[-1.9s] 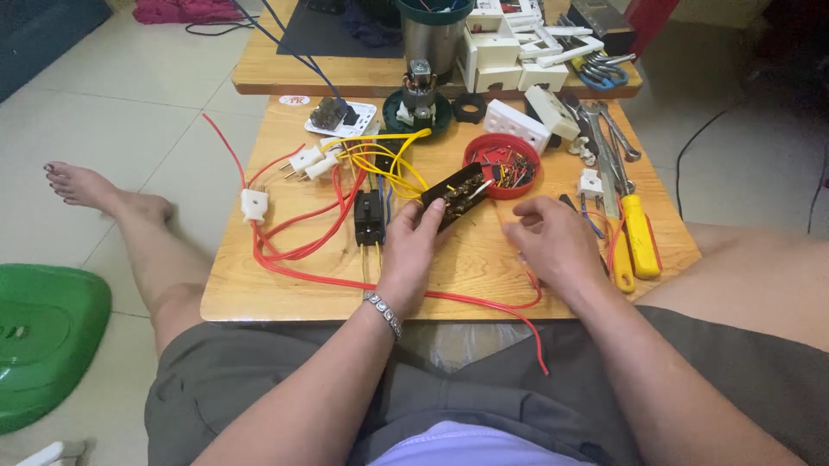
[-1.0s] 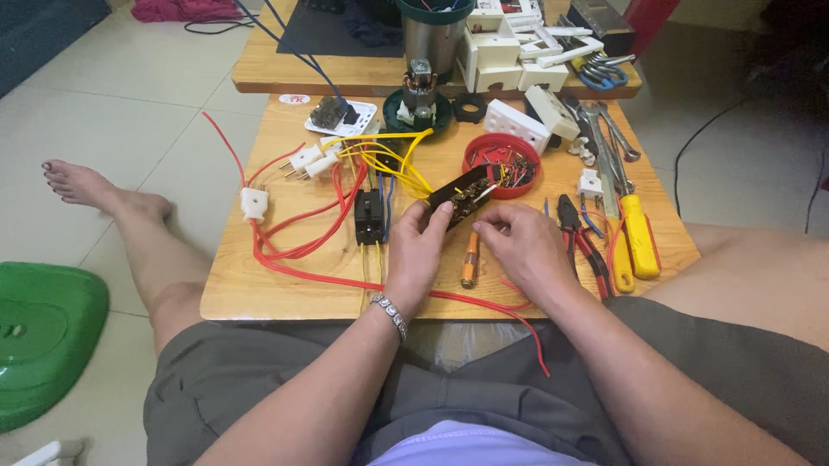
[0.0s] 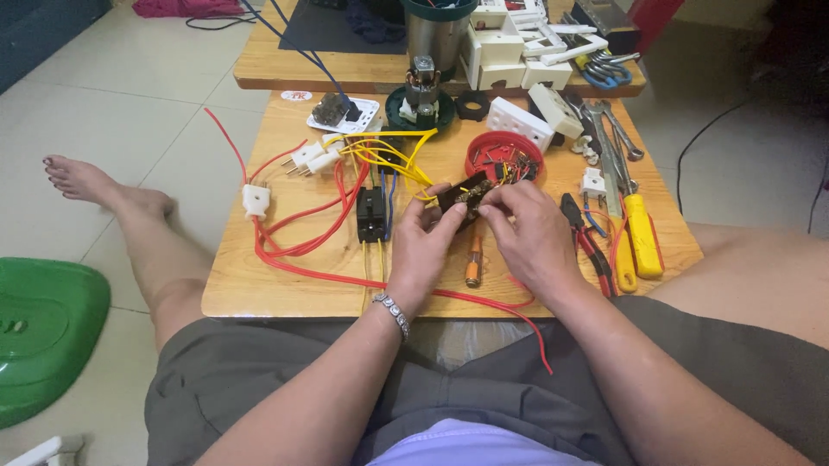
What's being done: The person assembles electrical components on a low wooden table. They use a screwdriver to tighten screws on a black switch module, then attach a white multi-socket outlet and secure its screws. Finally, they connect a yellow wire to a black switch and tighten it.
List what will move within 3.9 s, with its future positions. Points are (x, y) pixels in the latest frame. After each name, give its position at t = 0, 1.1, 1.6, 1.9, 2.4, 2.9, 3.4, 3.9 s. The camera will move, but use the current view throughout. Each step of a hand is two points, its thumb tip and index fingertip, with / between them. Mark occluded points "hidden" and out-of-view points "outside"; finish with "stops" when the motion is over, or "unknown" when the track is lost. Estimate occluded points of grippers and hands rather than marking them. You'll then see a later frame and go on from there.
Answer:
black socket base with brass terminals: (465, 198) (465, 203) (464, 202) (465, 200) (462, 198) (458, 196) (470, 200) (488, 183)
left hand: (463, 212)/(449, 187) (470, 208)/(453, 188) (465, 208)/(452, 187) (452, 205)/(443, 190) (449, 205)/(440, 191) (432, 197)/(433, 194) (428, 186)/(430, 192) (478, 209)/(462, 192)
right hand: (485, 213)/(485, 207) (486, 204)/(483, 199) (490, 209)/(488, 203) (489, 212)/(487, 208) (478, 214)/(477, 217) (465, 210)/(473, 210) (489, 191)/(499, 172) (498, 182)/(526, 162)

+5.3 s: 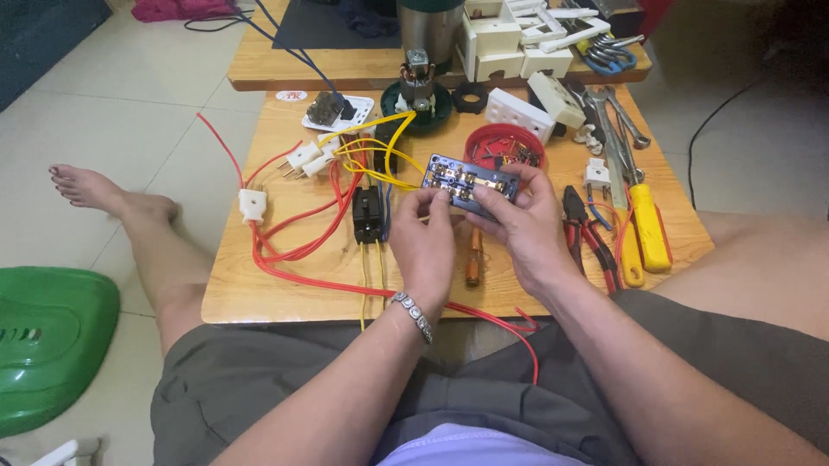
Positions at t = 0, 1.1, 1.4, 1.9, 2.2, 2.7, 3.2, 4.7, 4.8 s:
black socket base with brass terminals: (470, 186) (462, 190) (451, 181) (429, 177) (432, 178) (439, 177) stops
orange tester screwdriver: (474, 255) (474, 255) (474, 255) (480, 239) (493, 245) (486, 221) (481, 220) stops
left hand: (440, 195)/(441, 196) (446, 190)/(421, 191) (436, 187)/(424, 187) (431, 187)/(415, 173) (430, 195)/(417, 178) (433, 199)/(425, 179) stops
right hand: (476, 188)/(506, 168) (479, 186)/(495, 170) (485, 178)/(496, 173) (471, 249)/(494, 250) (500, 257)/(492, 252) (495, 227)/(489, 226) (491, 229)/(486, 231) (496, 221)/(484, 231) (488, 226)/(483, 228)

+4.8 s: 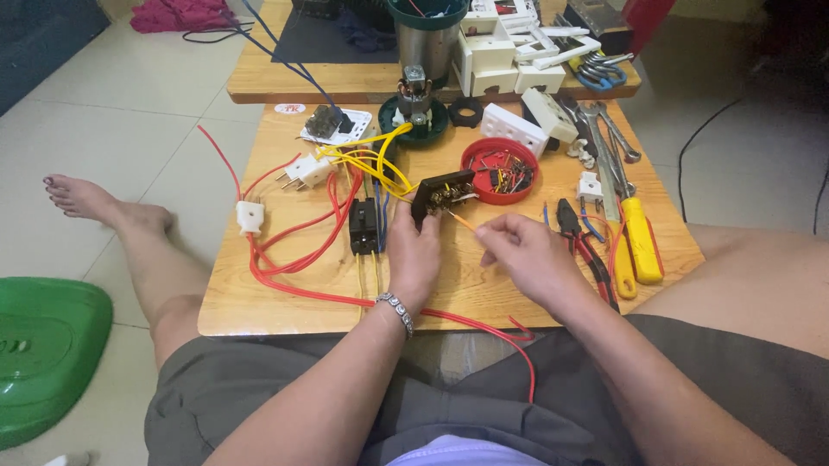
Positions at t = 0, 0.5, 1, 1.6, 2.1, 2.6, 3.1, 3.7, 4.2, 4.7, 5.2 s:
orange tester screwdriver: (475, 230) (483, 236) (481, 233) (481, 233) (481, 232) (479, 232) (482, 235) (481, 236) (487, 236) (498, 254) (497, 255)

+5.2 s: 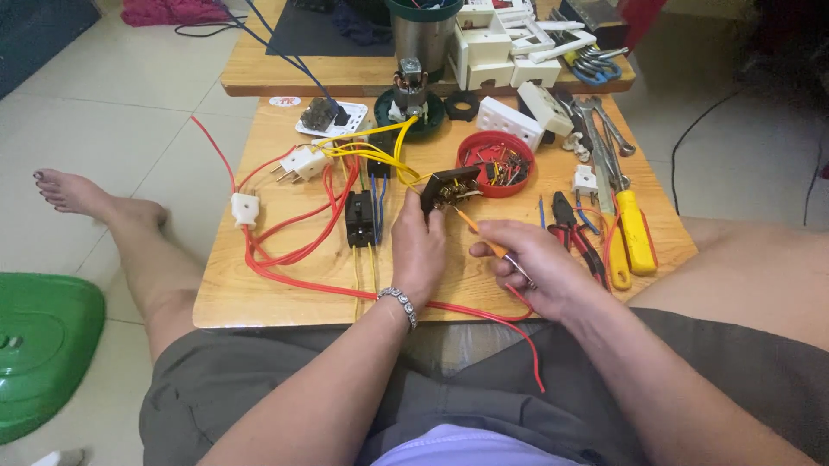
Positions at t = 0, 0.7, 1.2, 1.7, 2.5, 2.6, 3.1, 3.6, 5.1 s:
black socket base with brass terminals: (449, 186) (451, 187) (451, 188) (451, 184) (449, 187) (447, 187) (431, 186) (480, 187) (534, 196)
orange tester screwdriver: (495, 247) (491, 242) (484, 226) (483, 215) (495, 237) (493, 239) hidden hidden hidden
yellow wires with white plugs: (373, 150) (373, 150) (373, 150) (373, 150) (373, 150) (373, 150) (373, 150) (373, 150) (420, 180)
left hand: (433, 213)/(436, 191) (432, 213)/(435, 194) (431, 216)/(435, 195) (435, 215)/(434, 195) (434, 213)/(433, 193) (430, 214)/(432, 195) (421, 196)/(412, 191) (466, 199)/(457, 204) (433, 183)/(435, 185)
right hand: (485, 226)/(477, 225) (481, 229)/(476, 227) (483, 227)/(472, 222) (481, 227)/(470, 216) (481, 224)/(467, 218) (480, 226)/(467, 221) (522, 231)/(517, 215) (498, 191)/(498, 200) (544, 175)/(534, 193)

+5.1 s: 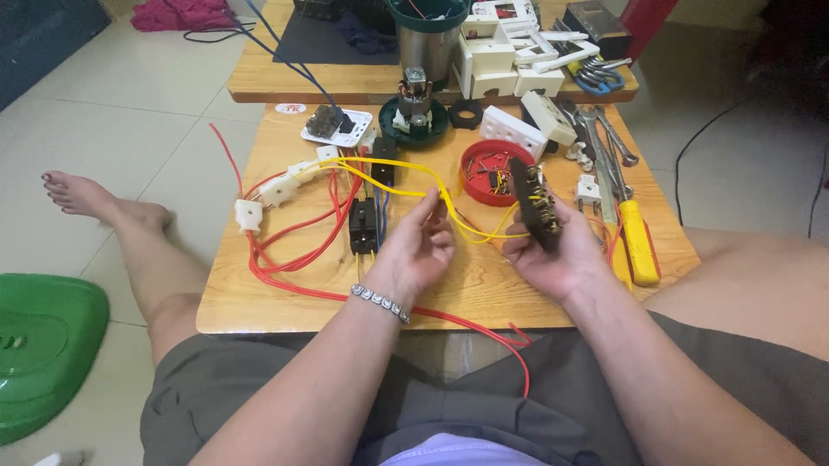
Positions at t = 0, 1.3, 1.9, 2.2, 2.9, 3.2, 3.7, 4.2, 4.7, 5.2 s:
black socket base with brass terminals: (535, 205) (509, 197) (484, 211) (457, 200) (482, 213) (486, 215) (456, 214) (447, 214) (440, 219) (438, 212)
white three-outlet socket cover: (514, 132) (514, 132) (514, 132) (514, 132) (538, 116) (552, 127) (532, 173) (465, 186) (457, 201) (457, 205)
yellow wires with white plugs: (421, 189) (397, 183) (388, 184) stops
left hand: (435, 191)/(437, 193) (437, 229)/(422, 215) (498, 218)/(477, 198) (470, 199)/(456, 188) (493, 214)/(470, 184) (496, 219)/(471, 189) (463, 212)/(440, 194) (439, 209)/(433, 190) (420, 197)/(433, 191) (456, 204)/(443, 193)
right hand: (545, 184)/(534, 201) (533, 186)/(528, 180) (492, 200)/(495, 178) (526, 180)/(533, 179) (551, 136)/(579, 136) (552, 162)/(575, 154) (565, 186)/(566, 176) (501, 207)/(493, 196) (483, 223)/(484, 208) (449, 246)/(481, 193)

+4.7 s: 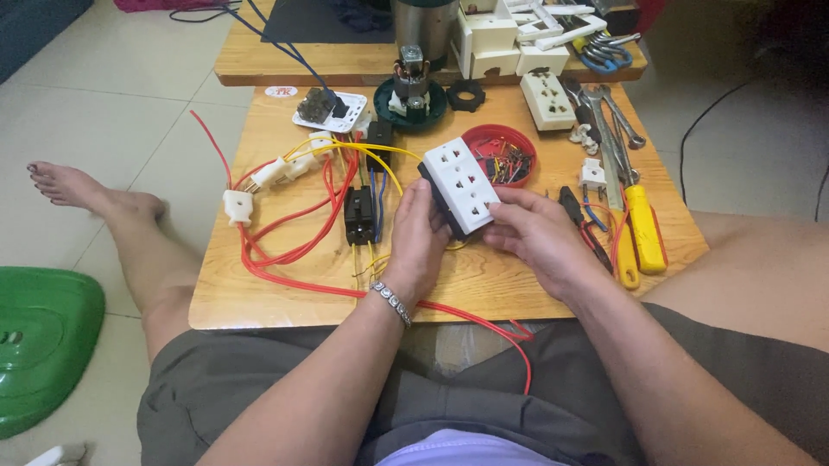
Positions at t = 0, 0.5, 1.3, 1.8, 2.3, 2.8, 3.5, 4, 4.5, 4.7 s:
black socket base with brass terminals: (443, 205) (442, 197) (439, 189) (439, 187) (440, 188) (440, 190) (439, 193) (454, 199) (444, 204) (441, 197)
white three-outlet socket cover: (462, 185) (462, 189) (464, 187) (469, 178) (465, 186) (465, 188) (463, 193) (485, 178) (466, 191) (465, 192)
left hand: (422, 181)/(435, 174) (461, 189)/(446, 176) (477, 195)/(455, 177) (469, 188)/(451, 177) (477, 194)/(454, 178) (479, 195)/(454, 178) (471, 192)/(449, 178) (461, 182)/(446, 177) (442, 175)/(445, 174) (462, 187)/(447, 178)
right hand: (489, 208)/(489, 192) (454, 233)/(486, 176) (464, 229)/(493, 175) (468, 221)/(499, 166) (467, 225)/(495, 173) (464, 228)/(495, 179) (462, 235)/(489, 179) (481, 216)/(513, 177) (467, 234)/(492, 180) (464, 235)/(491, 182)

